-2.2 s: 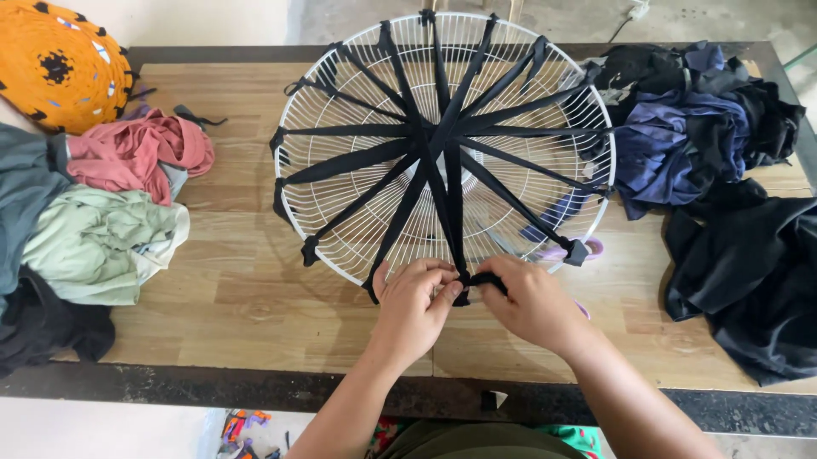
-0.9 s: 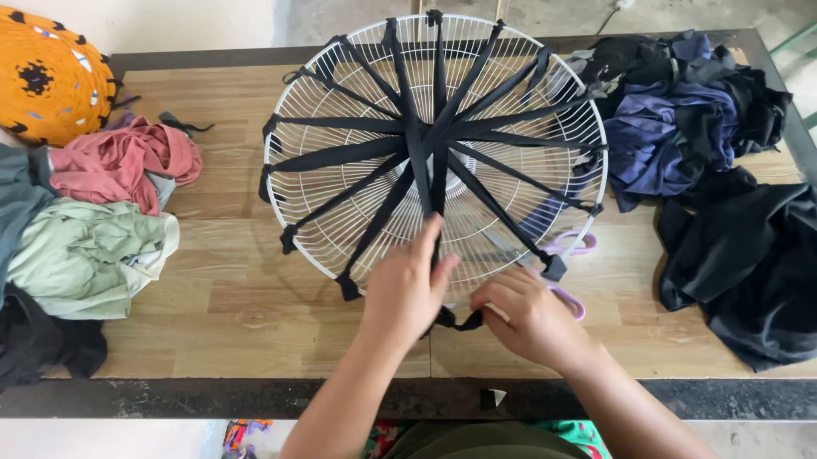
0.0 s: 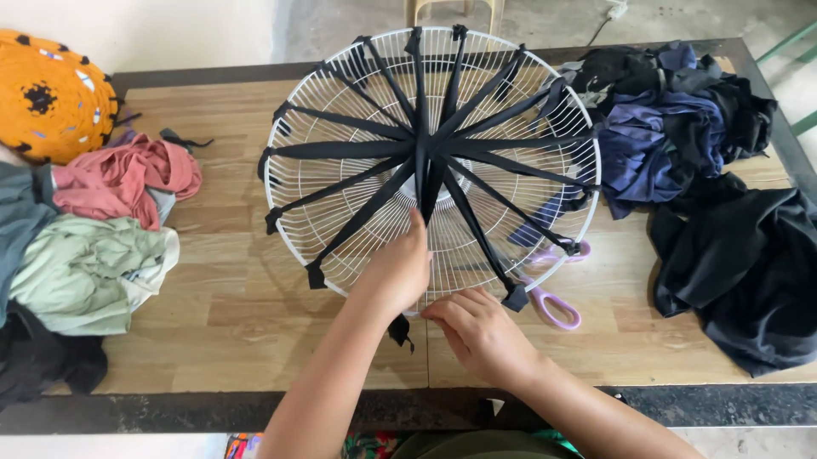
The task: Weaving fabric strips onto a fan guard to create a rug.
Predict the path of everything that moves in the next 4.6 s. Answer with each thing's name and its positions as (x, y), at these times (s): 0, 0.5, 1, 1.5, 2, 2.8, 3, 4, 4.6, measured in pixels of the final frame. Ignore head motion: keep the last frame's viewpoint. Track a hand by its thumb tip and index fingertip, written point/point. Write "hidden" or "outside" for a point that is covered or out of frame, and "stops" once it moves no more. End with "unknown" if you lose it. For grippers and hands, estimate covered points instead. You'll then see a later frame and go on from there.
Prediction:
white wire fan guard: (431, 168) (428, 169) (417, 159) (424, 159) (434, 160) (428, 163) stops
black fabric strip: (424, 198) (396, 217) (354, 221) stops
black fabric strip: (476, 227) (476, 227) (435, 222) (418, 222) (414, 225) (409, 232) (413, 224) (416, 224) (426, 226)
left hand: (420, 256)/(410, 207) (403, 250)/(381, 211) (415, 313)/(431, 306) (462, 311)/(451, 301) (443, 322)/(439, 318) (450, 343)/(437, 340) (457, 356)/(446, 356) (436, 314)/(437, 304) (439, 306)/(436, 306)
right hand: (442, 323)/(431, 312) (491, 302)/(467, 286) (501, 296)/(493, 284) (471, 289)/(460, 274) (463, 304)/(455, 298) (440, 301)/(453, 300) (448, 281)/(459, 280) (465, 284)/(453, 269) (459, 275)/(457, 263)

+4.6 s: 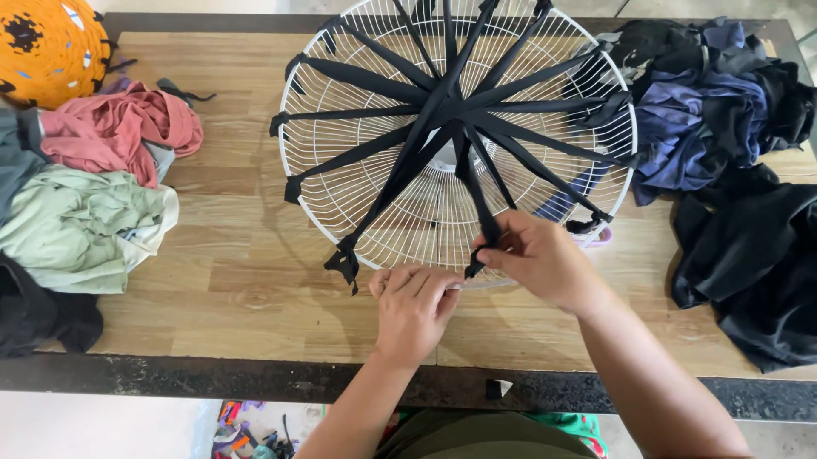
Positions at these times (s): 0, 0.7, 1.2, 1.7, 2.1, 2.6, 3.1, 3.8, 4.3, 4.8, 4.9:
black fabric strip: (477, 198) (459, 203) (465, 200) (464, 201) (467, 202) (468, 199) (465, 201) (419, 205) (453, 208) (461, 200) (460, 201)
left hand: (457, 284)/(455, 284) (453, 289)/(451, 275) (465, 285)/(463, 262) (464, 290)/(468, 260) (463, 275)/(468, 255) (407, 220)/(414, 205) (492, 283)/(487, 262) (413, 266)/(414, 248) (460, 303)/(440, 294) (433, 284)/(433, 272) (434, 282)/(435, 273)
right hand: (481, 254)/(480, 242) (465, 282)/(469, 264) (477, 284)/(477, 250) (484, 294)/(497, 274) (480, 288)/(469, 290) (469, 323)/(477, 320) (468, 331)/(471, 320) (473, 284)/(477, 276) (462, 293)/(468, 284) (469, 253)/(473, 253) (468, 249)/(476, 244)

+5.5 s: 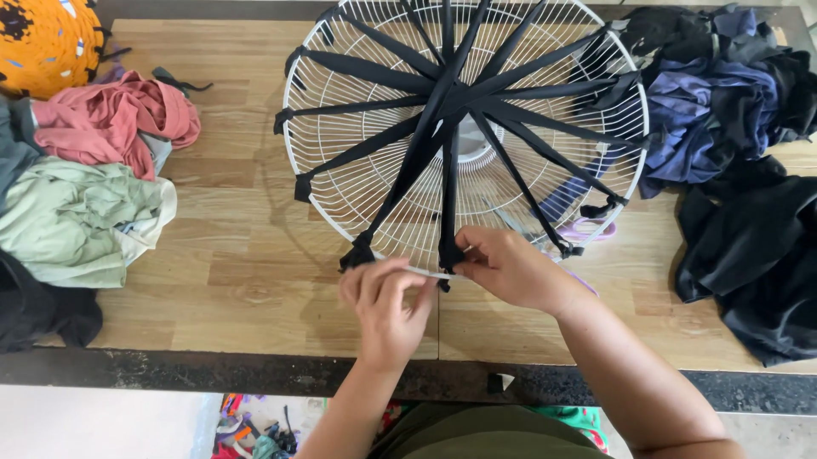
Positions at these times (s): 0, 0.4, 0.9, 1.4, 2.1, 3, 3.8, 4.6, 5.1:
black fabric strip: (449, 195) (452, 196) (455, 198) (448, 197) (451, 203) (464, 194) (476, 197) (475, 195) (465, 200)
left hand: (433, 281)/(422, 282) (443, 285)/(443, 281) (442, 287)/(452, 281) (459, 302)/(464, 306) (476, 324)/(466, 320) (451, 293)/(474, 268) (458, 285)/(460, 281) (469, 313)/(465, 317) (450, 283)/(462, 288)
right hand: (458, 269)/(458, 257) (461, 257)/(466, 245) (463, 256)/(473, 250) (455, 258)/(456, 243) (485, 313)/(470, 300) (485, 317)/(472, 302) (473, 250)/(475, 236) (469, 237)/(480, 223) (468, 251)/(480, 231)

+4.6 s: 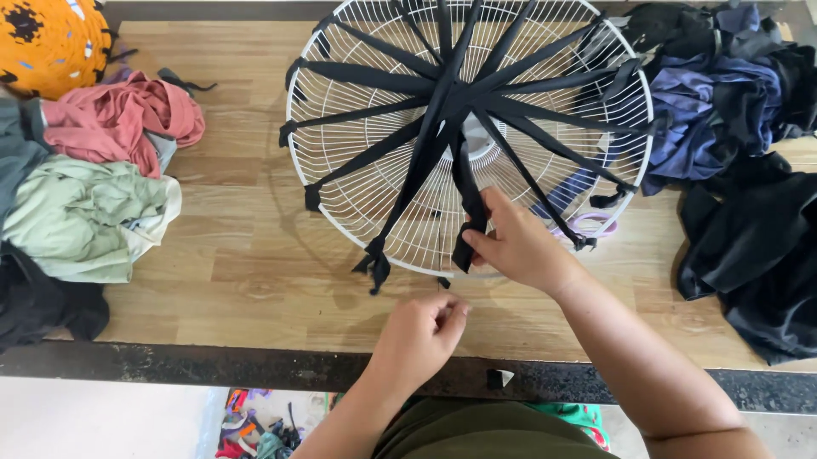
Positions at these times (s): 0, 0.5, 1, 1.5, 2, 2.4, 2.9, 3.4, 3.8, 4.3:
black fabric strip: (470, 191) (460, 196) (459, 196) (456, 197) (440, 174) (451, 178) (439, 173) (442, 178) stops
left hand: (466, 309)/(461, 313) (447, 279)/(459, 284) (456, 279)/(466, 284) (472, 308)/(456, 307) (450, 253)/(445, 249) (463, 255)/(474, 247) (465, 252)/(444, 254) (462, 282)/(450, 252) (462, 268)/(459, 254) (465, 257)/(464, 249)
right hand: (464, 233)/(475, 219) (464, 246)/(475, 226) (460, 250)/(473, 226) (483, 312)/(462, 284) (488, 259)/(488, 249) (482, 260)/(480, 251) (471, 268)/(477, 257) (475, 262)/(477, 255) (478, 267)/(479, 256) (485, 269)/(477, 257)

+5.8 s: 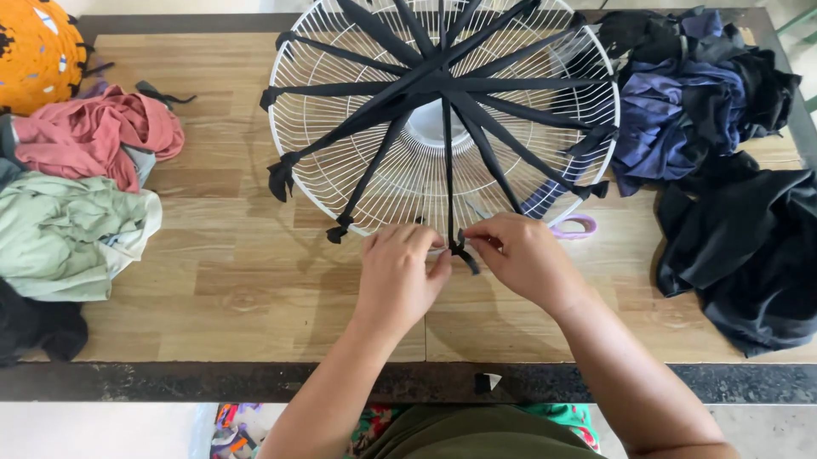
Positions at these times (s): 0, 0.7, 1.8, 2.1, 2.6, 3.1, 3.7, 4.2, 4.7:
thin black fabric strip: (449, 172) (448, 173) (448, 169) (449, 169) (454, 172) (453, 172) (444, 161) (419, 173) (443, 170)
left hand: (448, 257)/(440, 247) (447, 260)/(444, 258) (454, 262)/(443, 256) (454, 263)/(452, 257) (459, 260)/(454, 258) (457, 263)/(457, 263) (456, 266)/(463, 265) (462, 280)/(469, 273) (414, 245)/(414, 226)
right hand: (472, 243)/(468, 231) (466, 245)/(455, 229) (459, 255)/(452, 243) (466, 248)/(464, 233) (481, 234)/(481, 236) (478, 236)/(468, 228) (442, 214)/(464, 220) (416, 221)/(426, 224) (458, 212)/(441, 228)

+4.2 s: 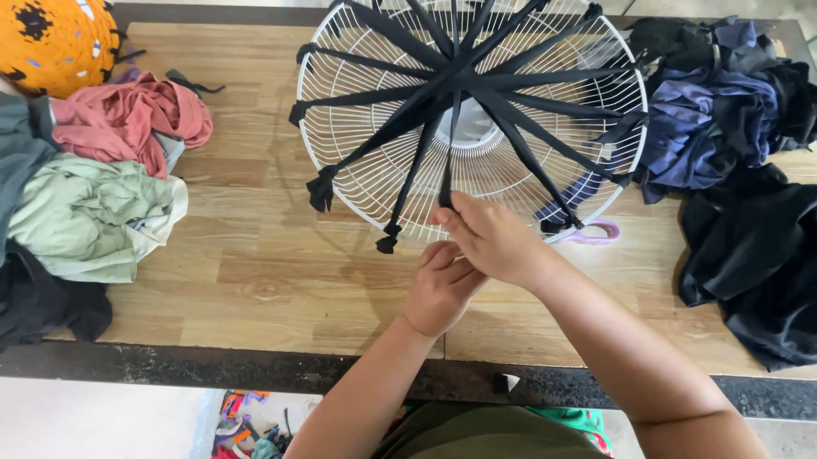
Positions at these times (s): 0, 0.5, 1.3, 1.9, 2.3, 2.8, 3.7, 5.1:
thin black fabric strip: (448, 166) (473, 163) (475, 158) (485, 163) (469, 168) (460, 168) (459, 166) (473, 157)
left hand: (481, 275)/(489, 269) (437, 237)/(439, 218) (473, 224)/(472, 212) (467, 247)/(474, 227) (480, 260)/(476, 254) (469, 260)/(470, 257) (472, 258)/(466, 263) (485, 231)/(494, 230)
right hand: (440, 214)/(449, 218) (485, 206)/(466, 221) (487, 226)/(477, 228) (498, 223)/(492, 212) (481, 241)/(479, 232) (477, 240)/(491, 232) (467, 243)/(478, 234) (501, 252)/(508, 248)

